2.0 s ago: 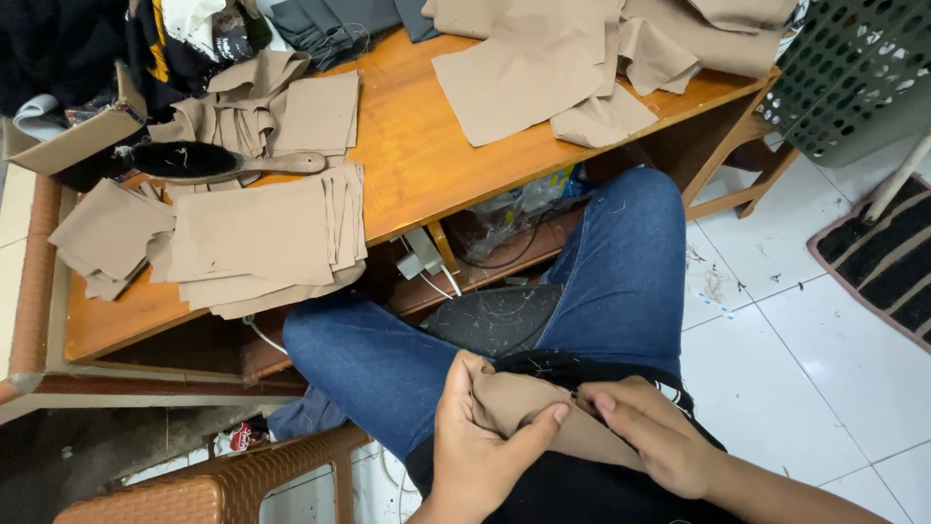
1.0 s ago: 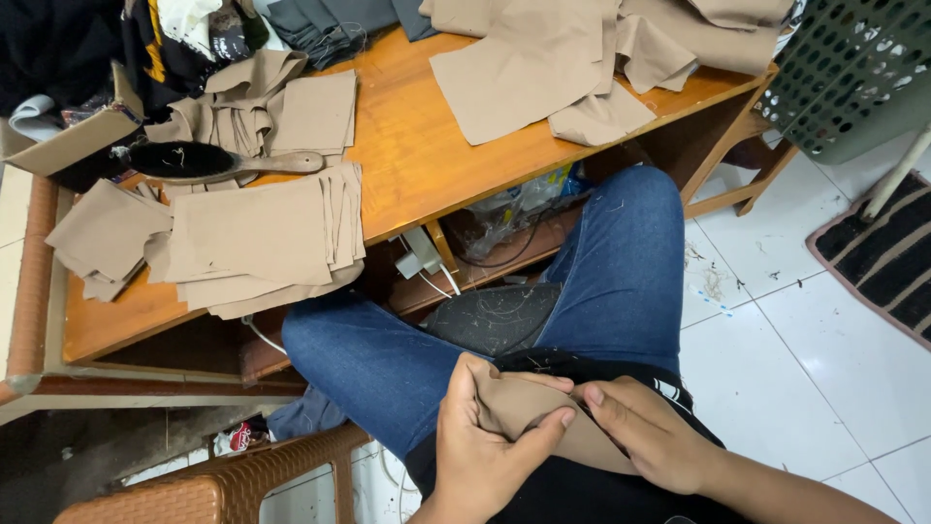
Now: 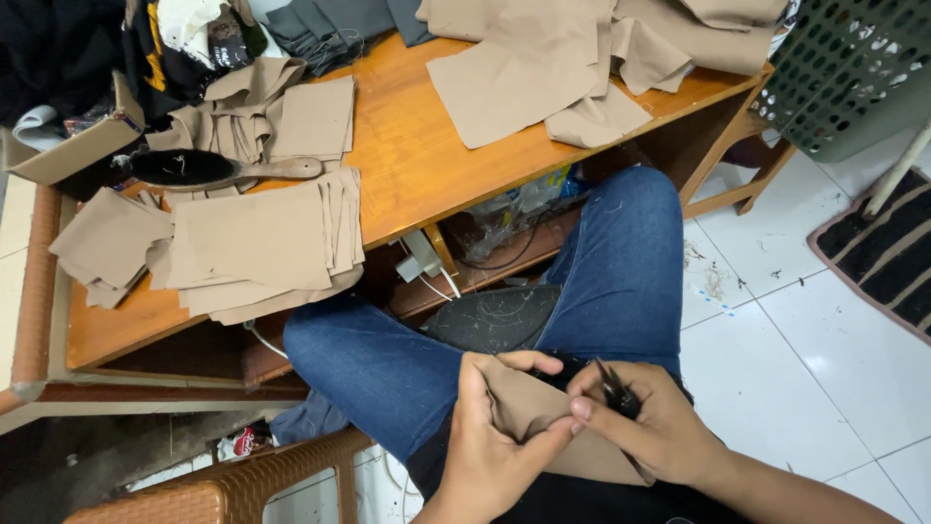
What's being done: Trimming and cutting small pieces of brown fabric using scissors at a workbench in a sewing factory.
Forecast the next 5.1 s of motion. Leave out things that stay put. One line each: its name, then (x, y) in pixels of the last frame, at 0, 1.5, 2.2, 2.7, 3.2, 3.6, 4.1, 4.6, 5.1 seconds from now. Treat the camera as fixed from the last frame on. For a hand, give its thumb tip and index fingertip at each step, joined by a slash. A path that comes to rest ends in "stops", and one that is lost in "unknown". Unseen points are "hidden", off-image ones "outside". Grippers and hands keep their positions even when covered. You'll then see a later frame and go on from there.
black thread snips: (618, 393) hidden hidden hidden hidden hidden (579, 402) stops
left hand: (579, 418)/(523, 376) (565, 406)/(505, 396) (562, 408)/(499, 397) (563, 408)/(499, 397) (563, 407)/(499, 398) (567, 410)/(507, 388) stops
right hand: (573, 400)/(573, 415) (585, 385)/(578, 444) (580, 387)/(582, 445) (583, 386)/(596, 445) (583, 386)/(591, 442) (580, 382)/(588, 444) (582, 384)/(594, 442) (581, 381)/(583, 443) (580, 383)/(594, 443)

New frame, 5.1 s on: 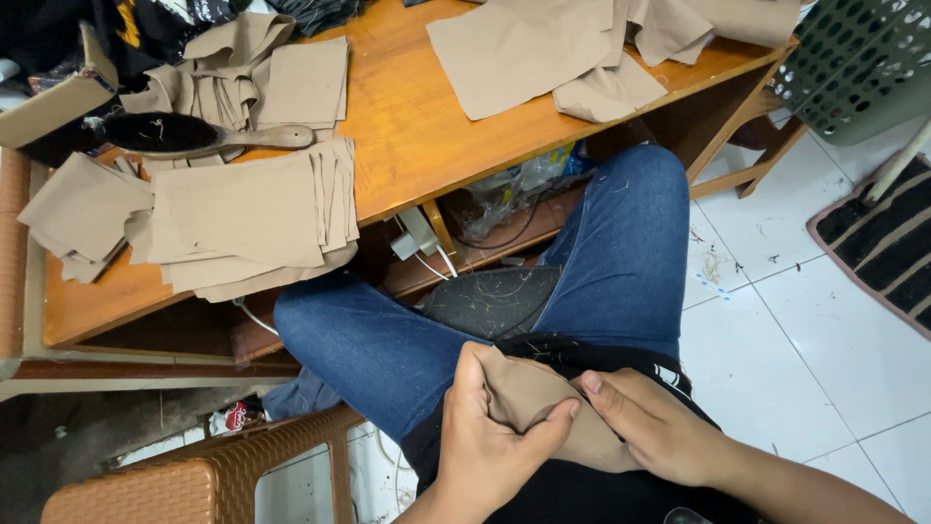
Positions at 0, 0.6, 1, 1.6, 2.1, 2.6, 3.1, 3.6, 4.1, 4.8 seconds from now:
brown fabric piece: (548, 405) (549, 405) (550, 405) (551, 404) (551, 404) (552, 405) (552, 405) (551, 405) (542, 400) (450, 372)
left hand: (577, 409)/(515, 379) (577, 411)/(526, 373) (578, 411)/(527, 373) (580, 412)/(532, 373) (578, 412)/(534, 372) (583, 415)/(536, 371) (584, 417)/(537, 372) (584, 416)/(538, 370) (550, 382)/(491, 355) (377, 320)/(385, 306)
right hand: (587, 374)/(599, 435) (586, 373)/(603, 433) (587, 374)/(611, 434) (584, 375)/(609, 427) (584, 372)/(611, 432) (583, 373)/(606, 425) (580, 372)/(603, 427) (582, 370)/(606, 427) (604, 414)/(580, 411) (541, 419)/(579, 426)

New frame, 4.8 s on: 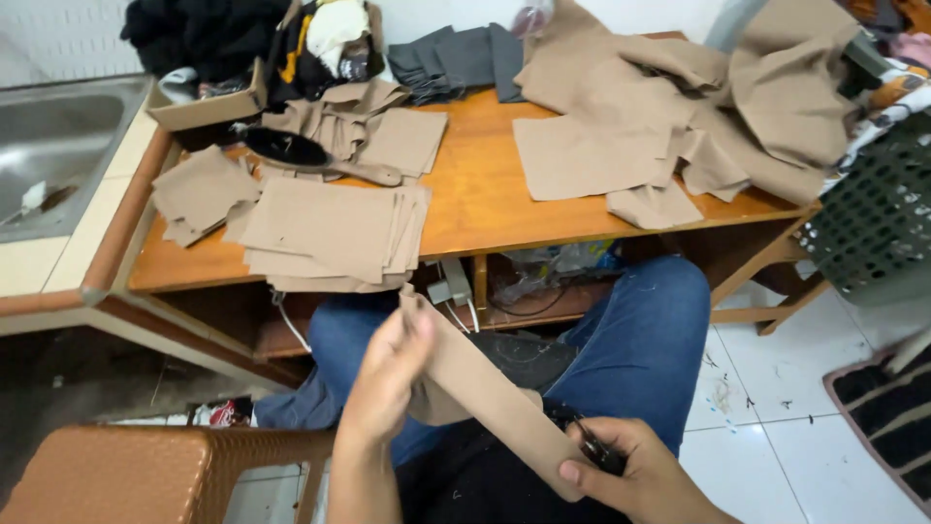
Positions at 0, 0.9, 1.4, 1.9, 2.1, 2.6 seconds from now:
brown fabric piece: (487, 396) (486, 441) (513, 437) (524, 443) stops
black thread snips: (594, 444) (603, 442) (617, 405) (605, 416) (617, 420) (631, 411)
left hand: (443, 335)/(446, 327) (489, 377)/(461, 401) (549, 485)/(530, 427) (550, 439)/(544, 403) (529, 392)/(526, 408) (554, 428)/(541, 414)
right hand: (556, 460)/(588, 474) (603, 435)/(565, 437) (572, 403)/(575, 412) (562, 414)/(566, 430) (579, 416)/(576, 432) (607, 406)/(585, 415)

